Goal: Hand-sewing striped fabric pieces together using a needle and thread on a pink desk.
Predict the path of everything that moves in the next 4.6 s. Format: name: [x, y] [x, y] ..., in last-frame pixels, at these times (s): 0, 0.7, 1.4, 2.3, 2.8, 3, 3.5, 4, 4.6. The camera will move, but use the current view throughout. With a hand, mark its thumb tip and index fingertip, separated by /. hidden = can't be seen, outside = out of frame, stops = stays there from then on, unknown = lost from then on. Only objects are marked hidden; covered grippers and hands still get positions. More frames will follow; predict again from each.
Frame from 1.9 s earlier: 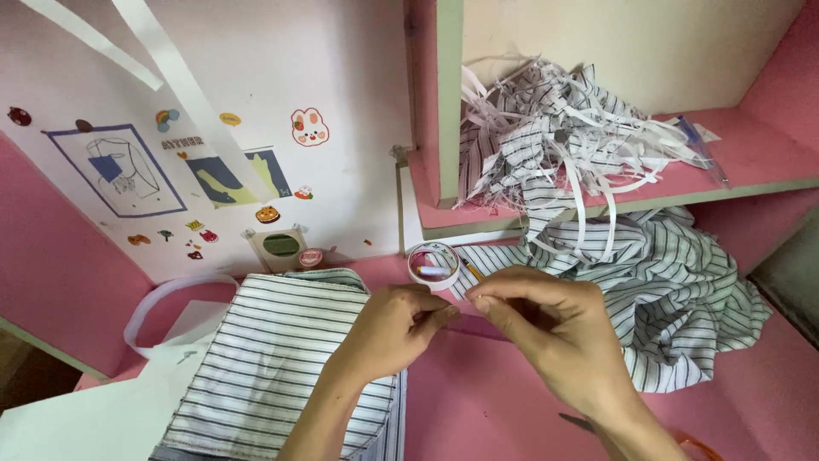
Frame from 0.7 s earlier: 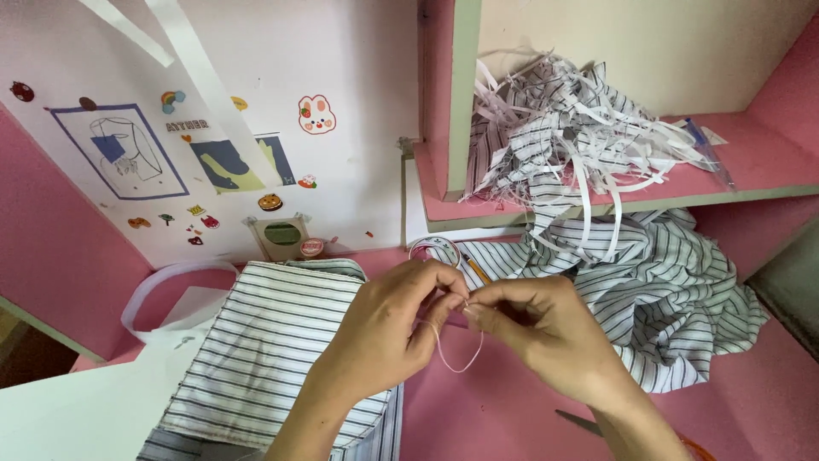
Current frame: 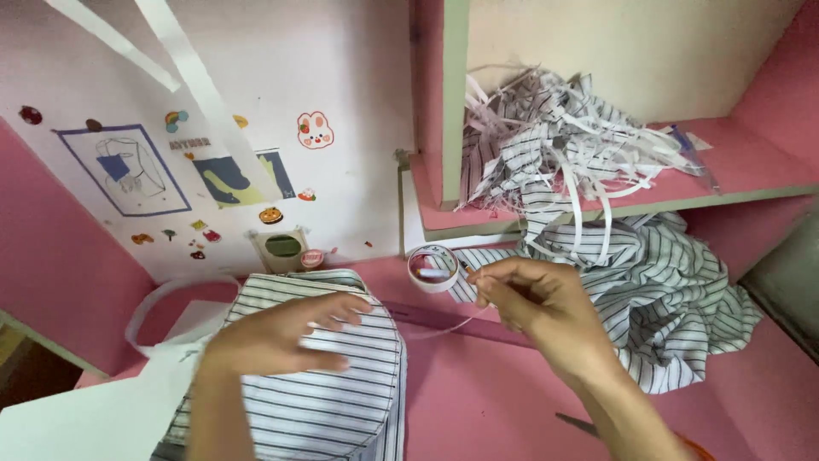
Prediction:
sewing needle with white thread: [471, 282] [539, 394] outside [527, 453] [508, 431] [500, 432] [494, 434] [503, 447] outside
orange-handled scissors: [640, 438] [640, 438] [640, 438] [640, 438] [640, 438] [640, 438] [655, 449] outside outside
left hand: [347, 367]/[370, 318] [547, 411]/[542, 378] outside outside/[498, 425] [502, 441]/[506, 422] [495, 438]/[496, 421] [490, 433]/[499, 435] [507, 460]/[509, 452] outside
right hand: [483, 284]/[473, 290] [537, 404]/[522, 390] outside [530, 448]/[520, 451] [515, 437]/[505, 433] [534, 434]/[525, 429] outside/[656, 460] outside outside

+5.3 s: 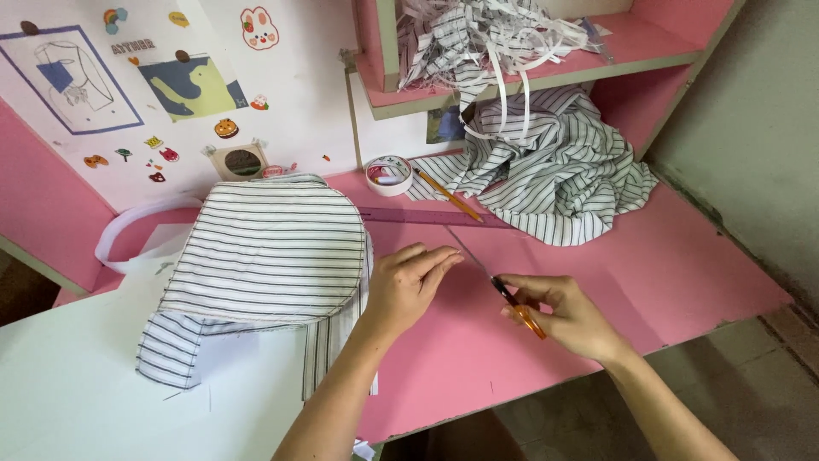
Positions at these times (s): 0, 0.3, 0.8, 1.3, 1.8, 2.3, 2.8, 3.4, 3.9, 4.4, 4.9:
sewing needle with white thread: [461, 254] [455, 248] [454, 247] [389, 272] [374, 262] [375, 272] [376, 290] [413, 314] [471, 308] [591, 254] [497, 244]
orange-handled scissors: [507, 295] [514, 264] stops
left hand: [454, 257]/[458, 255] [448, 250]/[453, 246] [455, 242]/[459, 233] [251, 174]/[260, 181] [7, 177]/[15, 188] [29, 212]/[33, 220] [48, 285]/[76, 288] [60, 441]/[60, 428] outside outside [234, 404]/[266, 350]
right hand: [508, 316]/[493, 278] [522, 281]/[513, 255] [450, 270]/[407, 259] [465, 297]/[454, 295] [527, 261]/[517, 259] [542, 265]/[535, 266] [553, 261]/[552, 265] [577, 240]/[557, 228] [631, 211]/[640, 204] [609, 245]/[594, 241] [505, 254]/[498, 250]

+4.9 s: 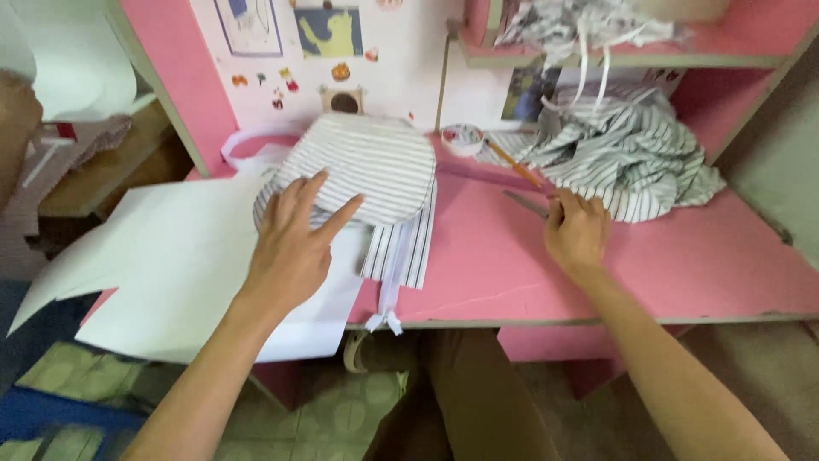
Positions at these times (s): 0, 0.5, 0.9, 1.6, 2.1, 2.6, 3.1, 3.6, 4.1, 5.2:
sewing needle with white thread: [553, 195] [545, 199] [547, 201] [527, 190] [518, 191] [543, 131] [516, 33] [501, 3] outside outside
rounded striped fabric piece with zipper: [358, 182] [354, 172] [379, 153] [427, 183] [414, 197] [419, 169] [398, 177] [429, 156] [447, 131] [492, 107]
left hand: [323, 243]/[360, 197] [365, 175]/[385, 163] [319, 73]/[327, 58] [369, 135]/[373, 119] [431, 248]/[410, 227] [433, 114]/[448, 102] [439, 76]/[422, 99] [468, 99]/[444, 71] [465, 54]/[476, 40] [522, 69]/[520, 22]
right hand: [558, 205]/[553, 201] [550, 208]/[545, 202] [550, 204]/[545, 201] [523, 199]/[517, 206] [519, 202]/[515, 207] [555, 137]/[547, 140] [517, 42]/[512, 39] [504, 13]/[502, 13] outside outside

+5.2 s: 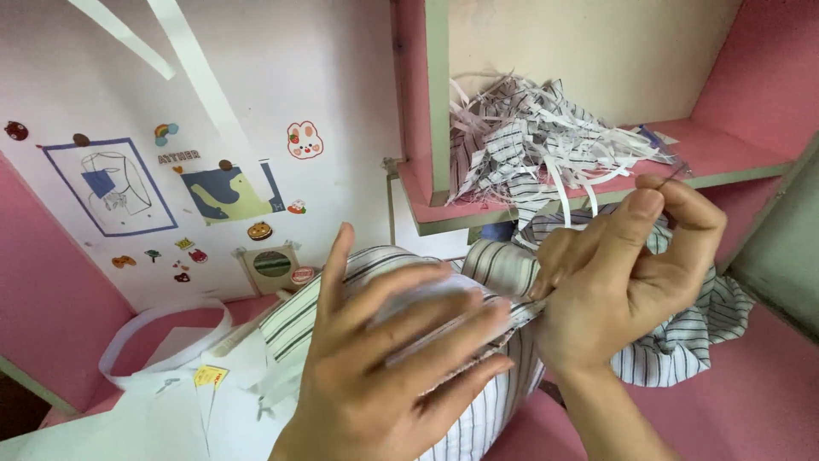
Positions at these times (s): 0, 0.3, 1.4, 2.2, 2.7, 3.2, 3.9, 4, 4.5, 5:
sewing needle with white thread: [668, 178] [621, 179] [544, 239] [611, 307] [609, 310] [577, 317] [557, 324] [555, 327] [580, 299] [590, 282]
rounded striped fabric piece with zipper: [467, 352] [470, 379] [458, 387] [457, 395] [455, 397] [444, 399] [450, 397] [452, 399] [479, 410] [478, 405]
left hand: [515, 356]/[502, 310] [484, 341]/[498, 302] outside/[478, 279] [471, 367]/[463, 325] [457, 345]/[443, 341] [479, 372]/[456, 348] [517, 443]/[455, 353] [516, 444]/[450, 353] [500, 409]/[480, 399] [525, 415]/[512, 403]
right hand: [652, 196]/[641, 195] [621, 190]/[611, 197] [553, 241]/[550, 237] [606, 296]/[634, 313] [626, 304]/[624, 307] [609, 318]/[622, 332] [566, 314]/[521, 374] [578, 327]/[601, 346] [591, 301]/[607, 309] [601, 293]/[608, 299]

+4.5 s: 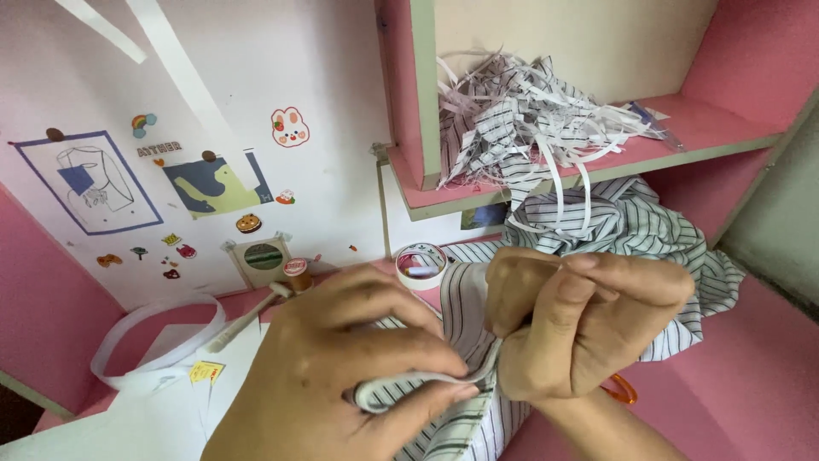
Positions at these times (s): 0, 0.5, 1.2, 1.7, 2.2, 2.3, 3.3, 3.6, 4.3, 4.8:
sewing needle with white thread: [561, 266] [571, 248] [491, 211] [474, 206] [557, 220] [566, 219] [557, 175] [524, 182] [411, 244] [410, 253]
rounded striped fabric piece with zipper: [461, 384] [460, 379] [450, 380] [442, 373] [469, 372] [475, 374] [492, 365] [484, 361] [422, 336] [418, 335]
left hand: [484, 383]/[462, 374] [509, 387]/[495, 376] [441, 327]/[443, 315] [429, 307]/[434, 290] [459, 331]/[468, 314] [465, 331]/[474, 314] [509, 341]/[504, 301] [465, 309]/[462, 297] [391, 261]/[390, 247] [390, 258]/[392, 245]
right hand: [571, 268]/[588, 275] [581, 259]/[589, 265] [502, 230]/[504, 217] [491, 213]/[482, 209] [575, 233]/[576, 235] [586, 232]/[580, 235] [572, 190]/[566, 183] [538, 195]/[531, 191] [431, 251]/[412, 246] [432, 260]/[412, 256]

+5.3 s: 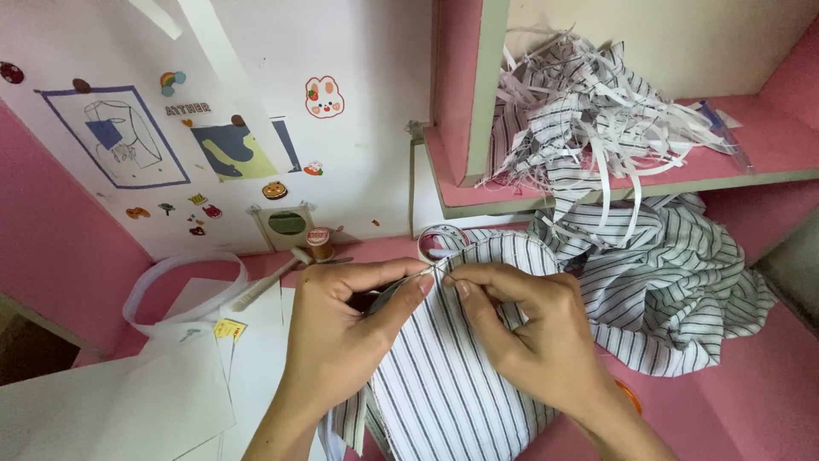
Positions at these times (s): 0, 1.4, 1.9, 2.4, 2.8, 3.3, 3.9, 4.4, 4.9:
sewing needle with white thread: [444, 275] [439, 273] [447, 274] [455, 280] [460, 280] [436, 263] [358, 223] [431, 277] [429, 262]
rounded striped fabric piece with zipper: [448, 365] [452, 356] [460, 347] [462, 337] [462, 337] [451, 348] [408, 348] [436, 394] [428, 399]
left hand: [428, 278]/[429, 263] [427, 277]/[433, 265] [439, 285]/[436, 278] [437, 300]/[445, 283] [456, 283]/[452, 279] [409, 263]/[423, 272] [348, 236]/[358, 237] [403, 274]/[427, 278] [402, 284]/[417, 291]
right hand: [468, 289]/[447, 278] [467, 287]/[445, 271] [465, 277]/[447, 273] [474, 284]/[454, 294] [471, 283]/[457, 295] [457, 281]/[444, 298] [564, 362]/[559, 385] [448, 259]/[438, 242] [436, 242]/[425, 250]

